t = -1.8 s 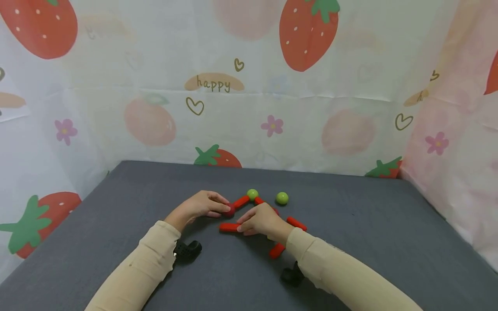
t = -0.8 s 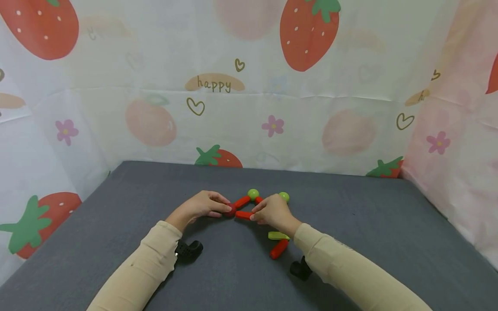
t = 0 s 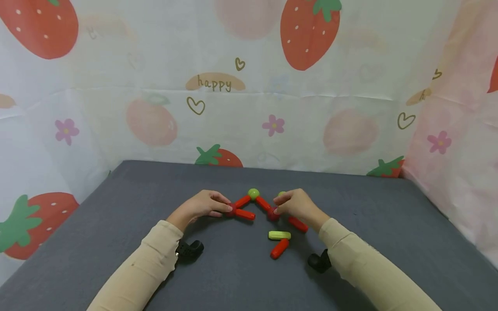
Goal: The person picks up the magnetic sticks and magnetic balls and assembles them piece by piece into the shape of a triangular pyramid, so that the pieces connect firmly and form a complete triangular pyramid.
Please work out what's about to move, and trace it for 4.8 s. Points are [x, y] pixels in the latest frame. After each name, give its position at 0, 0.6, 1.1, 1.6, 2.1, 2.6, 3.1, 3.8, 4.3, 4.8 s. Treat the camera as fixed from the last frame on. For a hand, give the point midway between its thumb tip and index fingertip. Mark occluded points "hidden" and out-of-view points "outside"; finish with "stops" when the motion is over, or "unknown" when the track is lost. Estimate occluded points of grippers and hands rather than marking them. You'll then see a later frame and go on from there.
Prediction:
red magnetic stick: [298, 225] [298, 225] [298, 225] [298, 225] [298, 225] [298, 224] [298, 224] [287, 210] [272, 205] [258, 205]
right hand: [268, 204] [266, 209] [265, 210] [265, 210] [283, 203] [288, 213] [288, 218] [278, 204] [266, 197] [254, 195]

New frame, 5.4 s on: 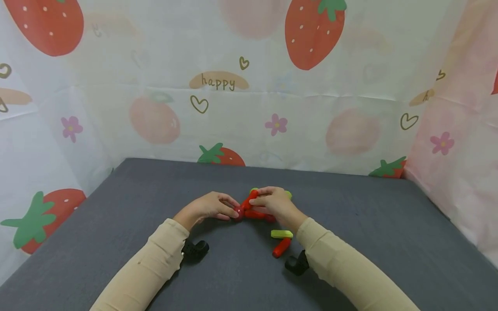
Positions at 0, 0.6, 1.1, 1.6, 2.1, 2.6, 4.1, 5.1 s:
red magnetic stick: [282, 247] [282, 247] [282, 247] [282, 247] [282, 247] [282, 247] [274, 229] [265, 203]
right hand: [249, 193] [245, 196] [246, 197] [264, 197] [274, 213] [276, 224] [266, 222] [260, 195]

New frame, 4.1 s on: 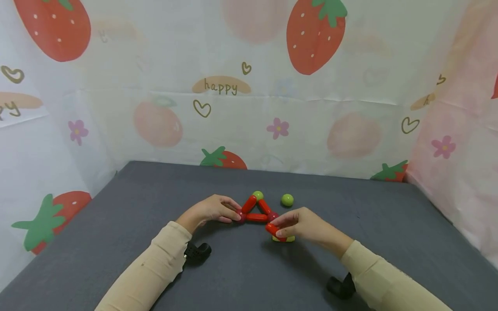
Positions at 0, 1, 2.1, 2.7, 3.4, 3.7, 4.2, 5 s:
red magnetic stick: [256, 218] [256, 218] [250, 219] [249, 220] [246, 221] [245, 221] [244, 218] hidden
red magnetic stick: [275, 232] [267, 206] [263, 211] [263, 214] [257, 217] [253, 217] [249, 215] [249, 210]
right hand: [268, 224] [262, 198] [269, 202] [263, 197] [268, 205] [270, 208] [270, 211] [275, 219]

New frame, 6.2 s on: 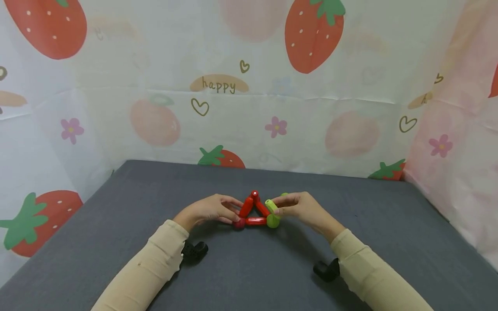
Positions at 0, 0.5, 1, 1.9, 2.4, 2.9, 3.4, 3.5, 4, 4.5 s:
left hand: [240, 208] [240, 208] [240, 208] [251, 197] [252, 199] [252, 199] [252, 199] [252, 199] [246, 202] [239, 211]
right hand: [267, 204] [265, 199] [263, 202] [256, 199] [257, 200] [257, 201] [257, 200] [256, 200] [260, 204] [276, 195]

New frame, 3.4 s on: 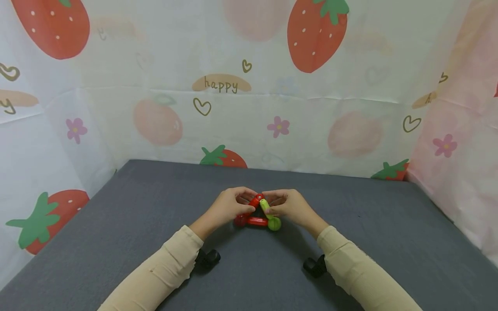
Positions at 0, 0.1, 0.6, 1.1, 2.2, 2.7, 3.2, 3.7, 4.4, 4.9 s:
green magnetic ball: [287, 197] [287, 197] [287, 197] [287, 197] [287, 199] [278, 190] [266, 189] [265, 190] [262, 192] [262, 194]
left hand: [254, 199] [254, 199] [248, 201] [241, 211] stops
right hand: [259, 200] [259, 200] [262, 204] [278, 194] [281, 192] [272, 184] [261, 183] [259, 183] [255, 186] [254, 188]

